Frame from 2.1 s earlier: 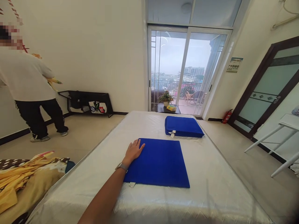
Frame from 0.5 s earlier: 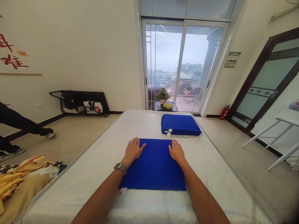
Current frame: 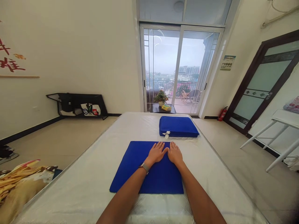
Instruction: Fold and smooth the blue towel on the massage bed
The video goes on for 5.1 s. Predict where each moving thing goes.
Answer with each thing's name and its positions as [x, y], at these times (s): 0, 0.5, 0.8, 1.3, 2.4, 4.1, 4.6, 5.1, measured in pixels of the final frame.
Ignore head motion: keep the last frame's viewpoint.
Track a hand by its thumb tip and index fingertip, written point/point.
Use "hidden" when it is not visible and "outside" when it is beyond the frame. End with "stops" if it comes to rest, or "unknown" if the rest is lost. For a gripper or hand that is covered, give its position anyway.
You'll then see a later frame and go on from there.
left hand: [166, 149]/[166, 143] [139, 147]/[135, 142] [140, 147]/[135, 142] [166, 157]/[165, 148] [136, 158]/[133, 150] [132, 170]/[130, 159] [130, 171]/[131, 161] [130, 173]/[132, 162]
right hand: [169, 149]/[171, 143] [168, 148]/[171, 143] [167, 150]/[171, 145] [168, 153]/[171, 146] [166, 164]/[170, 156] unknown

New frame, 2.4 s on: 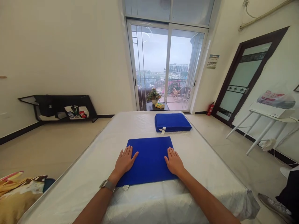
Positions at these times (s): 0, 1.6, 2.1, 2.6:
left hand: [136, 155]/[132, 147] [134, 166]/[130, 156] [132, 167]/[132, 157] [132, 168]/[133, 158]

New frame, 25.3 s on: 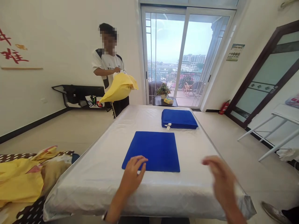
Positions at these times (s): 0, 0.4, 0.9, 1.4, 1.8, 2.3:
flat folded blue towel: [153, 150] [153, 150] [153, 150] [153, 150] [153, 150] [163, 151]
left hand: [144, 166]/[148, 162] [143, 152]/[144, 148] [135, 168]/[135, 157] [133, 170]/[131, 165] [135, 168]/[134, 165] [129, 158]/[132, 154]
right hand: [195, 160]/[190, 158] [170, 166]/[167, 159] [173, 168]/[171, 161] [177, 166]/[173, 168] [179, 162]/[174, 161] [199, 162]/[195, 158]

